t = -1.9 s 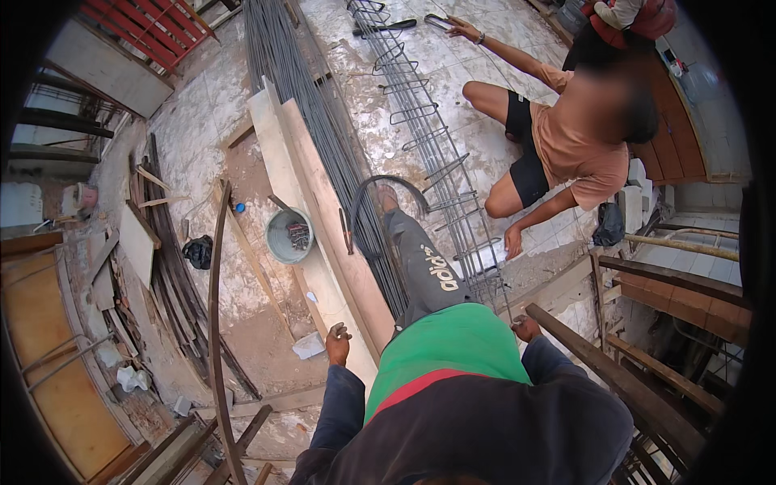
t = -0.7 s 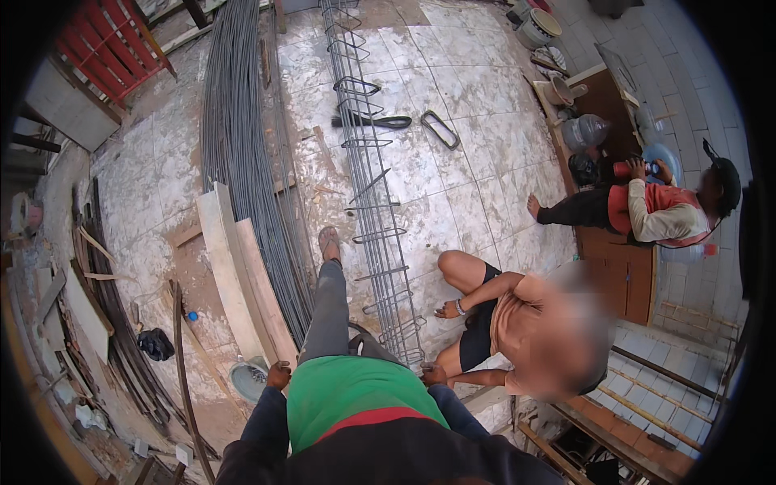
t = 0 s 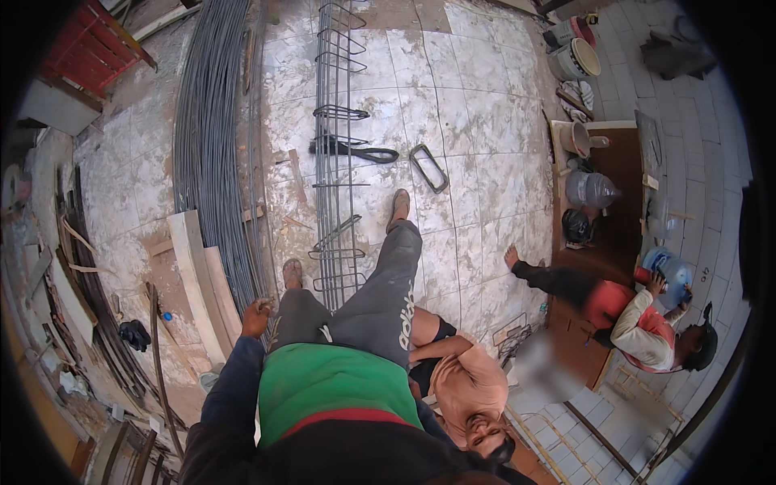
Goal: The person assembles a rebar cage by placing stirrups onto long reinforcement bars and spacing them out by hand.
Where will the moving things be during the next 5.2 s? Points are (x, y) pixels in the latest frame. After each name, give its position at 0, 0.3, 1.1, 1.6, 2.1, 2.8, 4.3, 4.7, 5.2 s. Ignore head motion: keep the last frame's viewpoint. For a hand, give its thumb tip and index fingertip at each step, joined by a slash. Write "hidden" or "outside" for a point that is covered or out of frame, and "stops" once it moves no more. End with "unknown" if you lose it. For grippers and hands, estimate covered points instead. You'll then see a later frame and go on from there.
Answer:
long rebar cage with stirrups: (336, 127) (336, 127) (336, 127) (336, 127) (336, 127) (309, 99) (314, 110) (316, 93) (317, 93)
left hand: (265, 307)/(268, 302) (307, 292)/(305, 289) (405, 115)/(403, 119) (406, 31)/(406, 36) (373, 48)/(375, 57) (345, 63)/(338, 65) (357, 72)/(355, 75) (363, 49)/(361, 50) (351, 34)/(348, 33)
right hand: (405, 375)/(403, 369) (526, 244)/(523, 238) (488, 64)/(483, 62) outside outside (316, 5)/(312, 9) (314, 10)/(314, 8) (317, 12)/(314, 9) (309, 10)/(312, 10)

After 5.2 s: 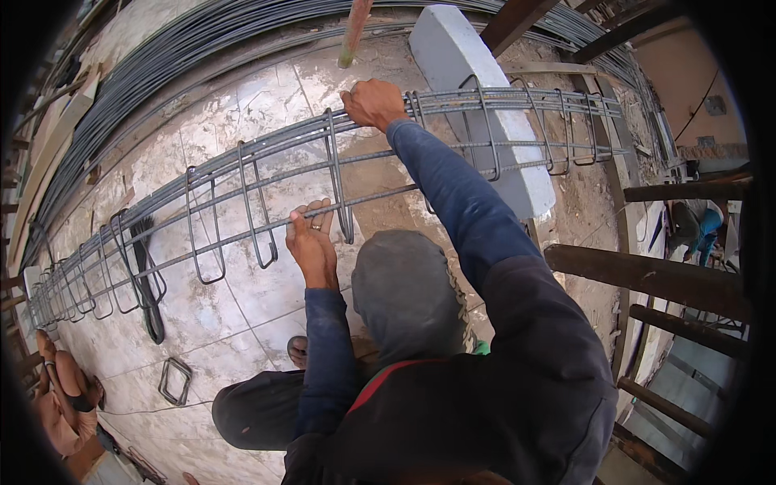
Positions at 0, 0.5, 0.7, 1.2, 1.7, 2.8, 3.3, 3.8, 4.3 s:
long rebar cage with stirrups: (242, 192) (249, 192) (249, 189) (249, 183) (258, 174) (276, 151) (203, 191) (153, 219) (132, 232)
rectangular steel stirrup: (422, 148) (422, 148) (422, 141) (427, 166) (420, 138) (420, 138) (420, 138) hidden hidden
small bunch of steel stirrups: (139, 261) (139, 261) (139, 261) (139, 261) (139, 261) (139, 261) (139, 261) (139, 261) (131, 243)
left hand: (292, 213)/(306, 206) (293, 210)/(306, 202) (293, 211)/(306, 202) (288, 213)/(304, 207) (285, 214)/(306, 212) (303, 112)/(295, 108) (238, 211)/(232, 198) (138, 287)/(144, 286) (144, 254)/(152, 256)
right hand: (347, 95)/(362, 104) (345, 93)/(357, 94) (347, 104)/(360, 101) (353, 114)/(378, 110) (438, 90)/(451, 94) (404, 71)/(418, 80) (408, 59)/(418, 62) (251, 78)/(272, 65) (125, 209)/(114, 195)

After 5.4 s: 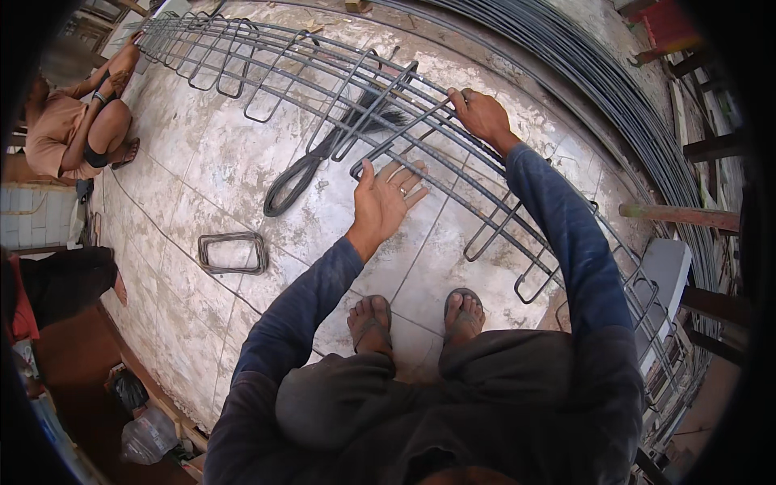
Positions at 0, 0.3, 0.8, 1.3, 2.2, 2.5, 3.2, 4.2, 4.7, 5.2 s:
long rebar cage with stirrups: (443, 145) (440, 150) (445, 148) (440, 159) (440, 148) (443, 149) (496, 183) (481, 171) (479, 169) (472, 154)
small bunch of steel stirrups: (404, 136) (402, 141) (417, 140) (422, 142) stops
left hand: (363, 159)/(407, 160) (353, 164)/(407, 163) (374, 172)/(406, 174) (387, 171)/(404, 166) (390, 172)/(404, 170) (391, 174)/(405, 167) (431, 220)/(436, 218) (477, 228)/(487, 234) (480, 223)/(493, 229) (476, 235)/(483, 223)
right hand: (452, 92)/(465, 104) (454, 91)/(465, 104) (457, 81)/(466, 97) (459, 81)/(466, 91) (453, 83)/(466, 100) (461, 89)/(469, 105) (636, 172)/(630, 183) (599, 198)/(604, 214) (603, 207)/(605, 215) (605, 209)/(605, 211)

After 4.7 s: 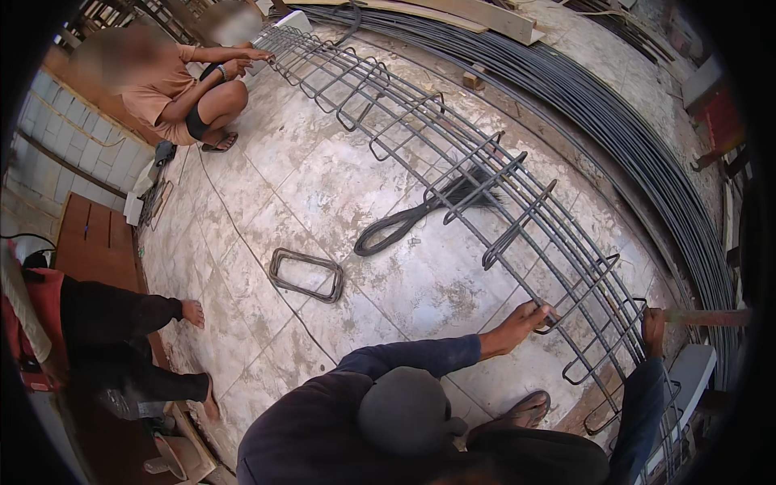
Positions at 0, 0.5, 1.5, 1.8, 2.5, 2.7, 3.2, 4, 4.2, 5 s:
long rebar cage with stirrups: (552, 261) (547, 246) (553, 252) (553, 255) (551, 255) (552, 252) (554, 256) (591, 288) (588, 291) (621, 352)
left hand: (548, 307)/(556, 315) (542, 317)/(548, 309) (544, 340)/(565, 323) (547, 335)/(565, 321) (545, 330)/(566, 319) (544, 329)/(566, 318) (542, 326)/(565, 318) (535, 323)/(556, 315) (534, 322)/(554, 312) (554, 290)/(554, 271)
right hand: (648, 309)/(648, 318) (649, 313)/(648, 315) (647, 312)/(649, 316) (648, 313)/(648, 316) (647, 314)/(647, 318) (649, 314)/(649, 317) (648, 313)/(648, 317) (693, 421)/(684, 427) outside outside

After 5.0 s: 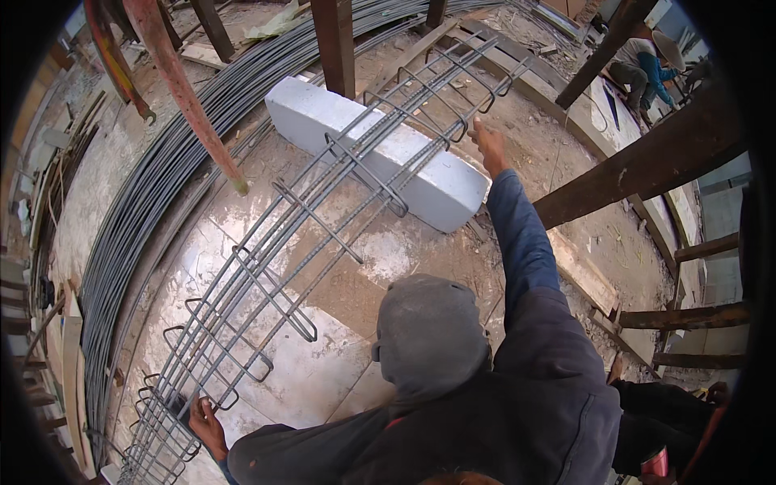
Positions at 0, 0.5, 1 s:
long rebar cage with stirrups: (236, 315) (269, 264) (264, 288)
rectangular steel stirrup: (318, 221) (318, 221) (319, 248)
left hand: (203, 400)/(196, 392) (192, 295)/(189, 286) (285, 202)/(288, 189)
right hand: (475, 118)/(472, 130) (461, 118)/(456, 127) (470, 116)/(462, 123)

